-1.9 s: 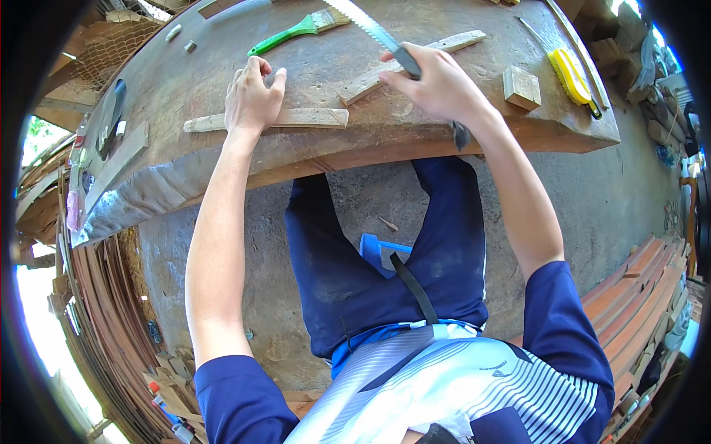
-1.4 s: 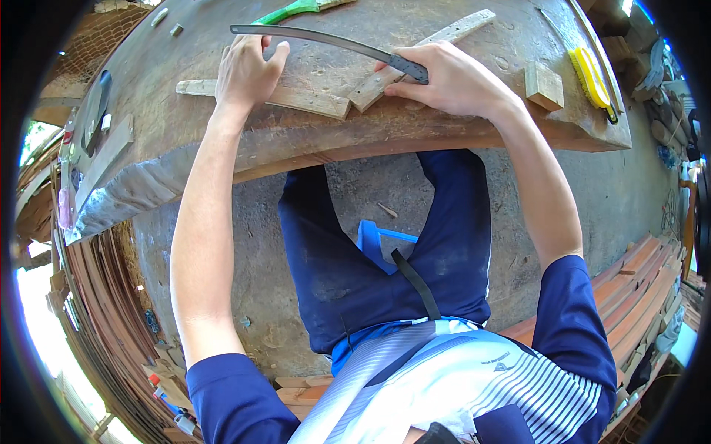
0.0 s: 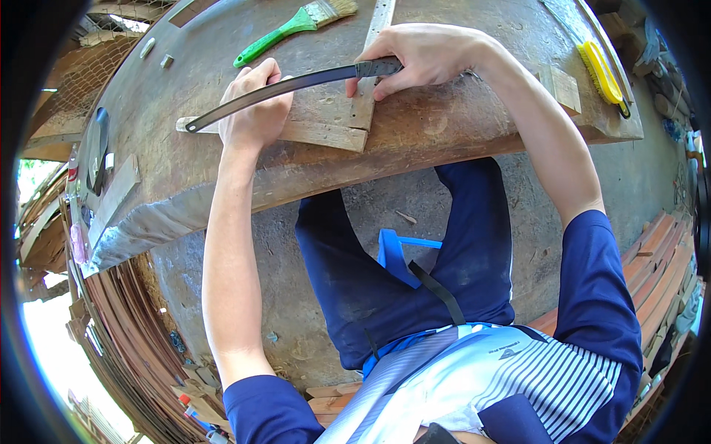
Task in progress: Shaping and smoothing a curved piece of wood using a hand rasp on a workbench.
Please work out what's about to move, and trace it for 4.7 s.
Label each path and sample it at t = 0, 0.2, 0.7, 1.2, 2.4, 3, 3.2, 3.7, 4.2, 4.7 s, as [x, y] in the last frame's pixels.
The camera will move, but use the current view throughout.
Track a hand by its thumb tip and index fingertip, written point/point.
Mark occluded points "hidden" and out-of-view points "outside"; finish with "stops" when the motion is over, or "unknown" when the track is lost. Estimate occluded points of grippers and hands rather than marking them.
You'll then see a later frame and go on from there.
narrow hand saw with dark handle: [331, 74] [331, 74] [329, 70] [331, 68] [434, 133] [423, 163] [421, 165] [401, 152] [393, 156] [492, 136]
pale wooden strip with nail holes: [374, 50] [372, 47] [370, 47] [372, 50] [392, 46] stops
curved wooden strip: [278, 130] [278, 130] [277, 128] [279, 126] [274, 118] [271, 117] [265, 121] stops
left hand: [280, 80]/[272, 87] [279, 80]/[272, 86] [278, 86]/[273, 91] [275, 83]/[272, 88] [289, 69]/[275, 82] [288, 67]/[277, 78] [281, 58]/[272, 65] [344, 98]/[334, 89] [352, 106]/[341, 101] [384, 112]/[354, 92]
right hand: [381, 102]/[362, 92] [377, 99]/[356, 90] [375, 100]/[354, 88] [373, 101]/[354, 86] [447, 194]/[454, 196] [446, 214]/[454, 218] [440, 211]/[450, 216] [421, 202]/[433, 211] [407, 201]/[421, 210] [499, 185]/[497, 190]

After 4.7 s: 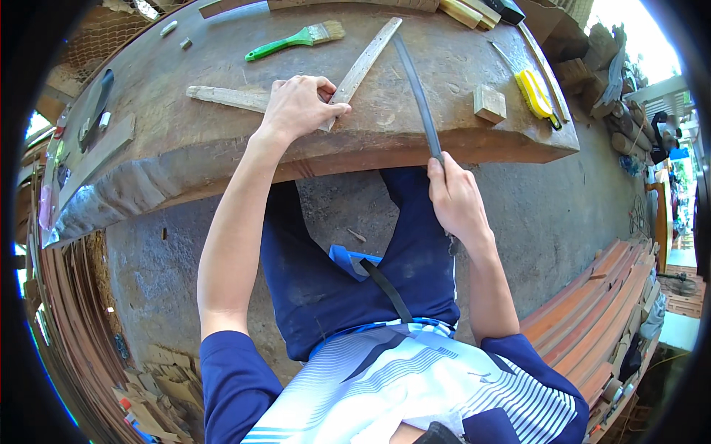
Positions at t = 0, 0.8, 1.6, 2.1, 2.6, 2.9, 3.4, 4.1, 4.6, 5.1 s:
narrow hand saw with dark handle: [429, 127] [337, 59] [353, 68] [353, 67] [354, 64] [353, 62] [343, 65] [397, 56] [401, 133] [398, 137]
pale wooden strip with nail holes: [366, 62] [370, 63] [402, 91] [402, 90] [403, 88] [401, 87] [401, 88] [400, 78] [406, 78] [406, 80]
curved wooden strip: [261, 102] [255, 112] [241, 126] [244, 124] [241, 123] [239, 126] [241, 127] [237, 115] stops
left hand: [350, 108]/[330, 94] [298, 130]/[296, 110] [298, 118]/[288, 105] [301, 119]/[292, 105] [299, 117]/[291, 102] [301, 120]/[291, 105] [300, 123]/[291, 108] [348, 127]/[341, 106] [379, 133]/[371, 120] [376, 133]/[371, 120]
right hand: [434, 161]/[434, 172] [353, 89]/[346, 73] [359, 101]/[369, 89] [361, 99]/[372, 86] [359, 99]/[371, 84] [361, 97]/[369, 86] [361, 101]/[365, 87] [396, 92]/[397, 92] [414, 170]/[420, 178] [412, 175]/[421, 184]

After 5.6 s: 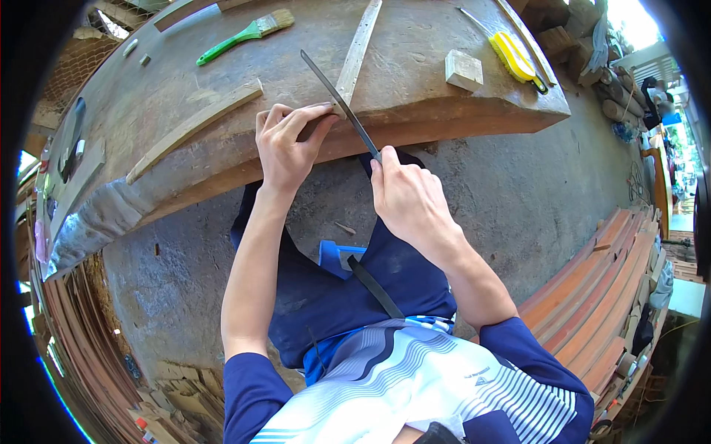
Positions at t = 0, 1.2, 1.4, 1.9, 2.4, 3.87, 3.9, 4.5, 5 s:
pale wooden strip with nail holes: [358, 50] [353, 61] [351, 64] [351, 63] hidden [357, 60] [355, 61] [354, 57] [350, 62]
right hand: [377, 164]/[390, 174] [373, 154]/[389, 166] [380, 164]/[395, 175] [376, 158]/[393, 171] [378, 159]/[395, 170] [376, 160]/[391, 171] [375, 159]/[391, 170] [380, 155]/[395, 167] [381, 150]/[397, 161]

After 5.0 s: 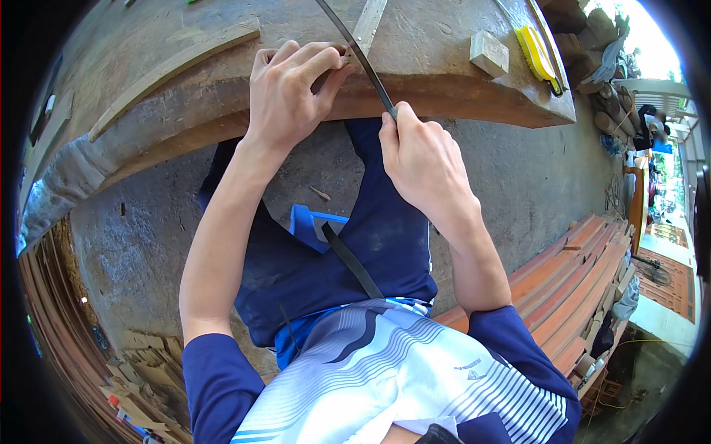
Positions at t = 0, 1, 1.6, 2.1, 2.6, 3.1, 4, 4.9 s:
narrow hand saw with dark handle: [370, 72] [372, 70] [368, 68] [370, 67] [372, 73] [389, 95] [374, 74] [380, 80]
right hand: [388, 120]/[403, 135] [387, 113]/[403, 128] [382, 108]/[397, 125] [381, 95]/[397, 112] [383, 107]/[398, 125] [400, 140]/[413, 155] [385, 107]/[402, 125] [392, 123]/[405, 139]

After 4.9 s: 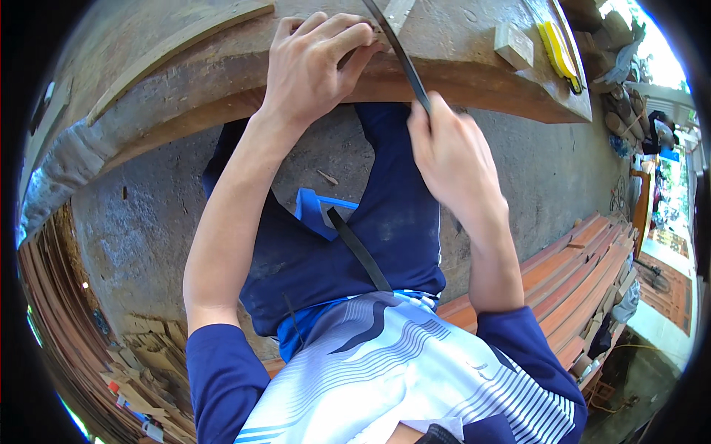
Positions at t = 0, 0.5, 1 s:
narrow hand saw with dark handle: [405, 63] [431, 105] [437, 118]
pale wooden strip with nail holes: [400, 8] [408, 9] outside
right hand: [416, 109]/[428, 126] [441, 166]/[452, 182] [449, 185]/[457, 195]

